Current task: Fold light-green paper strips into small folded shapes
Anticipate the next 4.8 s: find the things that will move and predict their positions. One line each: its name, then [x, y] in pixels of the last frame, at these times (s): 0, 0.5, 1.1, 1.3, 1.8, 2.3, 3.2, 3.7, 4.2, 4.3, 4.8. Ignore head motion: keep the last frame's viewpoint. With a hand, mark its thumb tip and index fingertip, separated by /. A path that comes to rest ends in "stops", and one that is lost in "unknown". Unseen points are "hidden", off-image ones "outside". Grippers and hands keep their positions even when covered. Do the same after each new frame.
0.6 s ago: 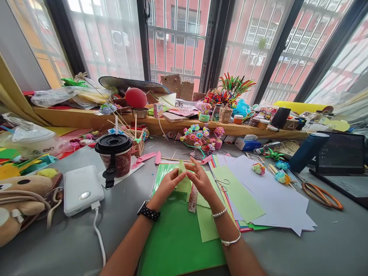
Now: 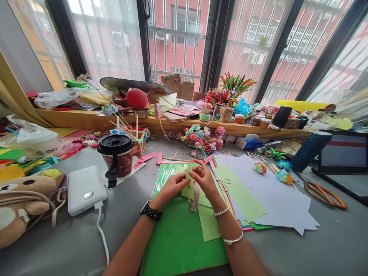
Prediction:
small light-green paper strip: [189, 182] [187, 185] [186, 179] [189, 170] [187, 164] [187, 167] stops
right hand: [191, 172]/[193, 160] [190, 173]/[190, 165] [196, 169]/[195, 170] [202, 165]/[200, 167] [201, 165]/[200, 166] [199, 165]/[201, 167] [199, 166]/[200, 163] [200, 165]/[199, 166] stops

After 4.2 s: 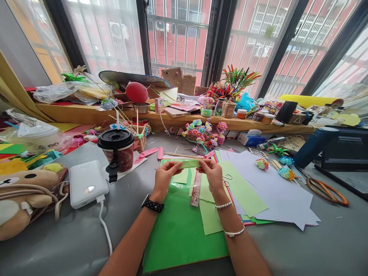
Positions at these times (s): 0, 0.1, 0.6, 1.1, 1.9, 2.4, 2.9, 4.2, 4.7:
small light-green paper strip: [189, 164] [189, 164] [188, 164] [189, 165] [186, 180] [187, 180] [189, 183] [187, 182] [188, 180]
left hand: [181, 163]/[181, 163] [181, 163]/[181, 163] [180, 163]/[180, 163] [182, 164]/[181, 164] [190, 175]/[190, 177] [191, 177]/[191, 178] [192, 179]/[189, 181] [190, 175]/[189, 177] [189, 173]/[188, 176]
right hand: [200, 161]/[200, 162] [200, 161]/[200, 162] [200, 161]/[200, 162] [200, 162]/[200, 162] [196, 165]/[194, 167] [195, 166]/[195, 167] [195, 166]/[195, 168] [193, 168]/[194, 170] [195, 165]/[193, 169]

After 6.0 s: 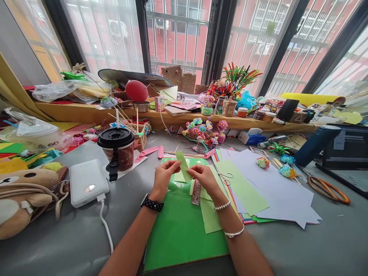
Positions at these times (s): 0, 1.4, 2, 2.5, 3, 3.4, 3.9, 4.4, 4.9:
small light-green paper strip: [184, 166] [188, 169] [189, 165] [189, 166] [186, 164] [190, 164] [192, 172] [190, 171] [190, 166]
left hand: [181, 163]/[180, 163] [186, 170]/[188, 169] [182, 167]/[183, 168] [182, 167]/[184, 167] [178, 164]/[180, 160] [182, 168]/[184, 169] [187, 174]/[189, 176] [185, 171]/[187, 173] [179, 166]/[182, 165]
right hand: [188, 171]/[188, 173] [191, 169]/[188, 169] [201, 162]/[198, 161] [196, 165]/[193, 166] [197, 165]/[194, 165] [200, 163]/[197, 163] [191, 175]/[188, 172] [192, 171]/[191, 171] [201, 165]/[199, 166]

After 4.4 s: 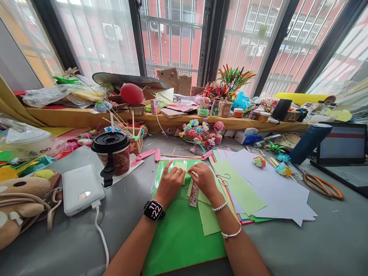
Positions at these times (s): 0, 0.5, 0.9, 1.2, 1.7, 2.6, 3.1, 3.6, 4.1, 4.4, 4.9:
small light-green paper strip: [187, 173] [187, 168] [186, 172] [190, 167] [187, 169] [183, 164] [176, 161] [182, 168] [188, 174] [191, 175] [186, 178]
left hand: [182, 174]/[184, 175] [177, 169]/[179, 167] [180, 172]/[183, 173] [179, 171]/[182, 173] [178, 170]/[182, 169] [184, 169]/[184, 171] [179, 166]/[179, 169] [179, 165]/[185, 162] [192, 176]/[192, 170] [189, 172]/[192, 169] [187, 172]/[188, 169]
right hand: [189, 173]/[188, 174] [198, 167]/[196, 167] [190, 171]/[188, 172] [201, 165]/[198, 166] [193, 170]/[192, 171] [189, 172]/[189, 176] [189, 172]/[192, 179] [188, 177]/[189, 183] [190, 169]/[188, 165] [194, 165]/[191, 163] [192, 168]/[189, 165]

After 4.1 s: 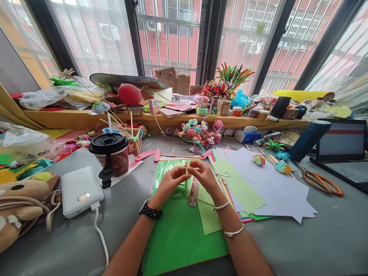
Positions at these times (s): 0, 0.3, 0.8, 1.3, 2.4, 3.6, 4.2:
small light-green paper strip: [187, 174] [190, 175] [185, 178] [185, 179] [184, 179] [184, 184] [184, 186]
left hand: [191, 176]/[191, 170] [188, 172]/[191, 168] [187, 171]/[188, 169] [186, 171]/[185, 174] [186, 171]/[187, 175] [187, 173]/[187, 177] [188, 175]/[181, 182]
right hand: [189, 169]/[187, 165] [193, 165]/[190, 163] [191, 167]/[188, 165] [190, 170]/[184, 161] [188, 170]/[189, 168] [188, 167]/[190, 172] [189, 169]/[190, 173]

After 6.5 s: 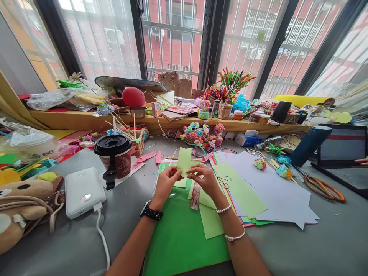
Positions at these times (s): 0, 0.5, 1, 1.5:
left hand: [183, 170]/[182, 170] [188, 174]/[184, 167] stops
right hand: [188, 176]/[185, 174] [189, 172]/[190, 174] [190, 172]/[192, 163] [188, 173]/[189, 176]

